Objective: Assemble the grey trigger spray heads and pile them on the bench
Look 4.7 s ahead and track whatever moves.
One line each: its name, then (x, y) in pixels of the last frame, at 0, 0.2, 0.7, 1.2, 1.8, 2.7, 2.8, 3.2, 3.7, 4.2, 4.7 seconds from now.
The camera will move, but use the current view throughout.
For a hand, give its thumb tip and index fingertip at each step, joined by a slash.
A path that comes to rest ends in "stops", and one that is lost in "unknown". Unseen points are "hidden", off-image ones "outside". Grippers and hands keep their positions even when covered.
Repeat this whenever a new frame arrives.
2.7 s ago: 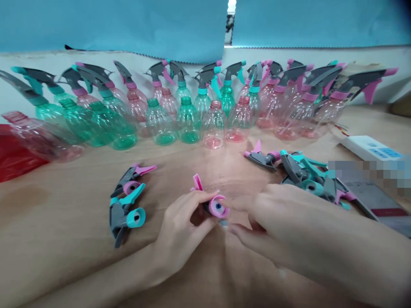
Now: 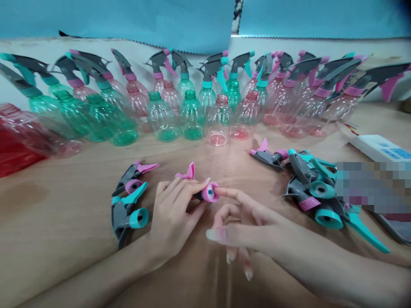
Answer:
grey spray head with pink trigger and collar: (203, 191) (203, 192) (202, 192) (204, 194) (205, 195) (206, 198) (207, 198) (203, 190) (206, 196) stops
small white gasket ring: (210, 192) (211, 192) (210, 193) (211, 195) (212, 197) (212, 201) (212, 201) (212, 225) (211, 201) stops
left hand: (205, 196)/(210, 189) (204, 196)/(209, 190) (202, 196)/(207, 190) (207, 197)/(209, 191) (211, 201)/(210, 191) (211, 202)/(212, 193) (212, 202)/(213, 194) (208, 199)/(209, 193) (210, 203)/(212, 194) (214, 205)/(212, 193) (214, 203)/(214, 193)
right hand: (210, 233)/(208, 193) (212, 233)/(211, 194) (213, 221)/(208, 200) (213, 217)/(213, 202) (208, 209)/(216, 201) (218, 203)/(216, 207) (220, 202)/(215, 205) (228, 217)/(219, 223) (224, 211)/(218, 221) (225, 203)/(221, 210) (227, 202)/(222, 207)

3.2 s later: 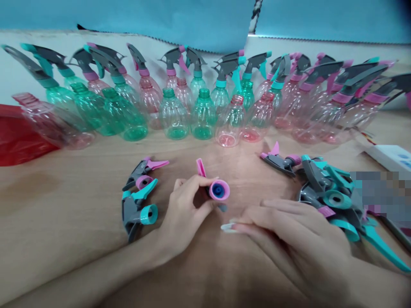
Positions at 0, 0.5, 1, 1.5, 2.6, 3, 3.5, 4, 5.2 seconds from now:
grey spray head with pink trigger and collar: (215, 190) (217, 196) (218, 197) (217, 198) (221, 203) (224, 204) (223, 205) (227, 211) (226, 205)
small white gasket ring: (229, 227) (224, 201) (224, 200) (225, 199) (227, 205) (229, 206) (229, 206) hidden (231, 206)
left hand: (219, 199)/(221, 193) (221, 204)/(224, 194) (225, 205)/(224, 194) (226, 204)/(226, 194) (229, 210)/(231, 202) (234, 213)/(231, 203) (231, 213)/(231, 202) (233, 222)/(241, 210) (227, 216)/(233, 199)
right hand: (246, 220)/(236, 225) (239, 213)/(230, 222) (240, 205)/(234, 211) (241, 203)/(234, 209) (237, 210)/(232, 214) (242, 212)/(238, 210) (240, 210)/(243, 212) (245, 216)/(242, 228) (246, 208)/(246, 221)

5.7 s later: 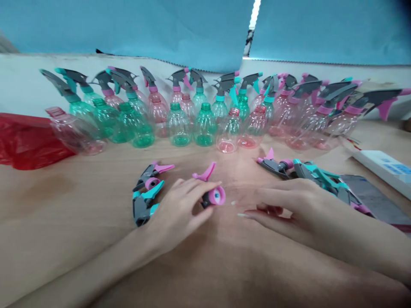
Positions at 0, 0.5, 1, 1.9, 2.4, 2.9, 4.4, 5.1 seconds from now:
grey spray head with pink trigger and collar: (210, 194) (176, 185) (171, 183) stops
grey spray head with pink trigger and collar: (274, 165) (274, 165) (288, 164) (262, 180) (222, 214) (220, 209) (219, 210) (215, 208)
left hand: (212, 203)/(220, 188) (185, 190)/(189, 171) (284, 167)/(279, 162) (267, 187)/(274, 180) (230, 219)/(235, 210) (225, 215)/(232, 206) (226, 214)/(227, 204) (226, 214)/(225, 198)
right hand: (252, 213)/(237, 218) (270, 231)/(260, 227) (318, 257)/(297, 248) (308, 197)/(299, 195) (247, 210)/(250, 218) (237, 209)/(246, 208) (238, 217)/(234, 234) (239, 204)/(242, 208)

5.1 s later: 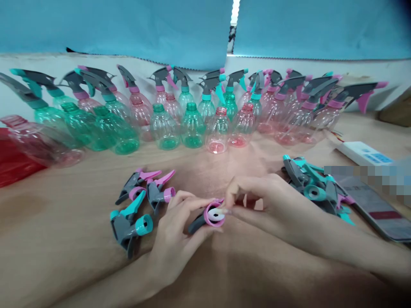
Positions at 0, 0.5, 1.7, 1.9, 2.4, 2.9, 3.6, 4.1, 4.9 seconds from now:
grey spray head with pink trigger and collar: (206, 217) (205, 217) (207, 222) (206, 222) (199, 219) (127, 202) (165, 231) (163, 218) (163, 218)
grey spray head with teal trigger and collar: (304, 182) (304, 182) (304, 182) (304, 182) (304, 182) (304, 182) (304, 182) (308, 189) (320, 189)
left hand: (218, 223)/(215, 205) (217, 221)/(216, 207) (221, 232)/(220, 215) (220, 230)/(220, 215) (208, 224)/(210, 206) (134, 210)/(133, 192) (173, 250)/(179, 228) (241, 227)/(244, 214) (322, 198)/(330, 187)
right hand: (230, 211)/(233, 217) (232, 213)/(227, 218) (225, 223)/(219, 213) (223, 225)/(214, 215) (227, 216)/(223, 193) (220, 227)/(215, 217) (222, 239)/(217, 228) (301, 198)/(293, 187) (344, 206)/(332, 182)

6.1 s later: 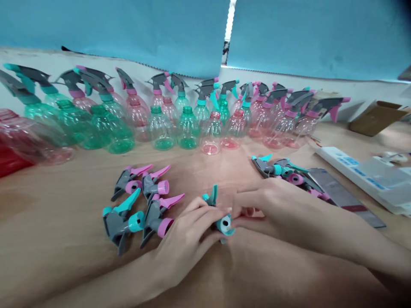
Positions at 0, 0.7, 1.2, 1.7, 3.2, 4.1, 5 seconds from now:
grey spray head with teal trigger and collar: (219, 219) (217, 211) (215, 208) (213, 206) (212, 204) (210, 202) (213, 206)
left hand: (222, 231)/(232, 218) (217, 226)/(229, 218) (216, 224)/(227, 212) (215, 222)/(222, 211) (213, 217)/(220, 200) (211, 216)/(218, 198) (217, 219)/(219, 201)
right hand: (235, 220)/(241, 229) (236, 223)/(241, 229) (243, 224)/(246, 232) (237, 214)/(237, 225) (235, 206)/(238, 224) (229, 212)/(229, 232) (225, 204)/(234, 201)

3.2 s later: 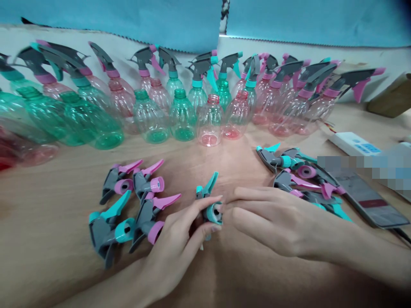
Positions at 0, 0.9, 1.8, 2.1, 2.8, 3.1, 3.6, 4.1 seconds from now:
left hand: (213, 222)/(221, 202) (211, 222)/(218, 200) (217, 225)/(219, 204) (216, 224)/(219, 203) (213, 223)/(221, 204) (214, 225)/(222, 207) stops
right hand: (239, 218)/(241, 233) (232, 227)/(231, 243) (226, 210)/(237, 207) (231, 207)/(239, 212) (231, 215)/(229, 211) (229, 217)/(217, 194) (237, 219)/(218, 192) (234, 219)/(216, 193)

